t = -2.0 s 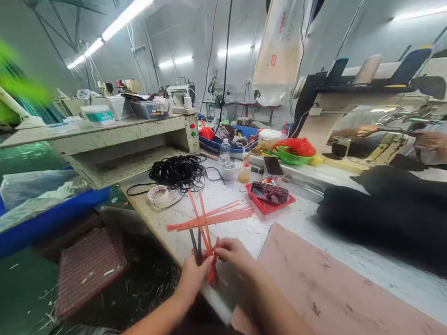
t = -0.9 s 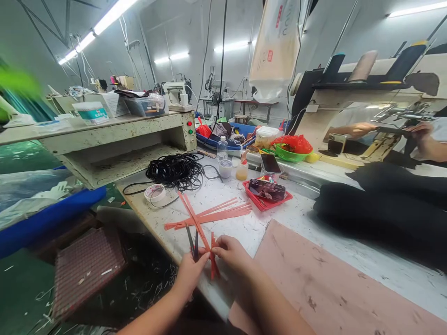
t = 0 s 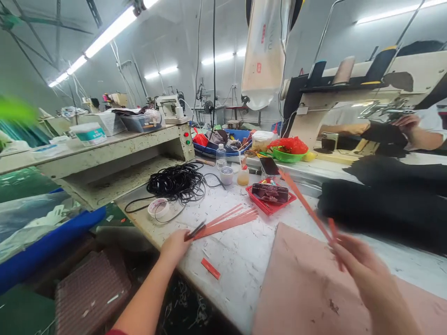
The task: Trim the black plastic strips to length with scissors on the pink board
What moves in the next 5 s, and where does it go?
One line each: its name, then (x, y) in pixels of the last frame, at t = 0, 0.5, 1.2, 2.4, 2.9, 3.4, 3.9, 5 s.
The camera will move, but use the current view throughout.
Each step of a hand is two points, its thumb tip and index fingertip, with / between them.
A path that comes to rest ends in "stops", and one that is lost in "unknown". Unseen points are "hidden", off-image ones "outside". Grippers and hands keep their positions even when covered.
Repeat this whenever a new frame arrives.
black thread snips: (193, 233) (196, 230) (203, 262) (197, 261) (197, 262) (197, 261) (197, 262) hidden
thin bunch of orange strips: (314, 218) (356, 272) (386, 301) stops
large bunch of orange strips: (222, 224) (216, 220) (223, 251) (221, 243) (221, 243) (220, 242) (221, 243) (225, 229)
left hand: (190, 238)/(191, 234) (195, 232)/(191, 236) (222, 277)/(215, 274) (217, 276)/(212, 271) stops
right hand: (329, 243)/(331, 238) (354, 307)/(350, 297) unknown

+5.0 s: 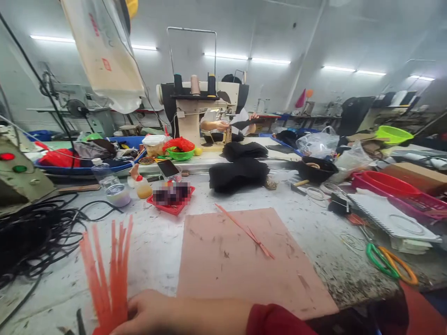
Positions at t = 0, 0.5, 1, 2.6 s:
large bunch of orange strips: (110, 288) (100, 283) (90, 279) (88, 287)

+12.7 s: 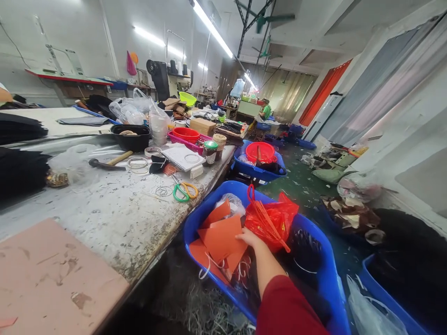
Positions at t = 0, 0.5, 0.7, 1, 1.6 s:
black thread snips: hidden hidden (135, 291) (184, 245) (170, 264)
orange leather sheets: (223, 238) (242, 212) (245, 209) (225, 236) (207, 260)
right hand: (233, 227)/(232, 226) (251, 212)/(249, 210) (257, 210)/(256, 207) (245, 228)/(240, 219) (251, 234)/(246, 230)

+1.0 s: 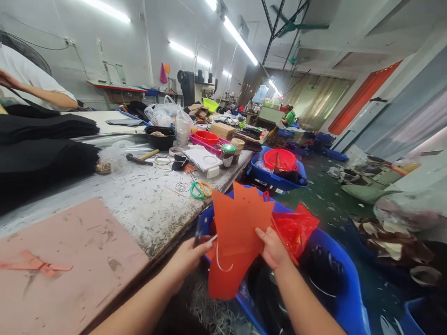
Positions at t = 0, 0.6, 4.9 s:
black thread snips: (198, 234) (183, 249) hidden
orange leather sheets: (236, 233) (217, 253) (59, 298)
large blue plastic tub: (286, 274) (286, 274) (269, 277)
left hand: (214, 247)/(215, 244) (200, 265)/(195, 261) (48, 312)/(54, 284)
right hand: (256, 228)/(252, 220) (262, 236)/(258, 233) (249, 310)/(250, 297)

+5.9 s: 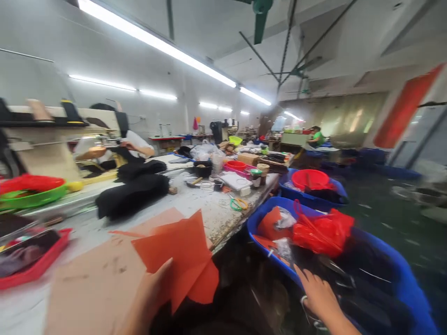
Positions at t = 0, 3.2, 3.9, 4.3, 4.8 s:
black thread snips: hidden hidden (96, 308) (111, 295) outside
thin bunch of orange strips: (127, 234) (127, 234) (118, 247) (87, 262) (25, 322)
orange leather sheets: (180, 256) outside stops

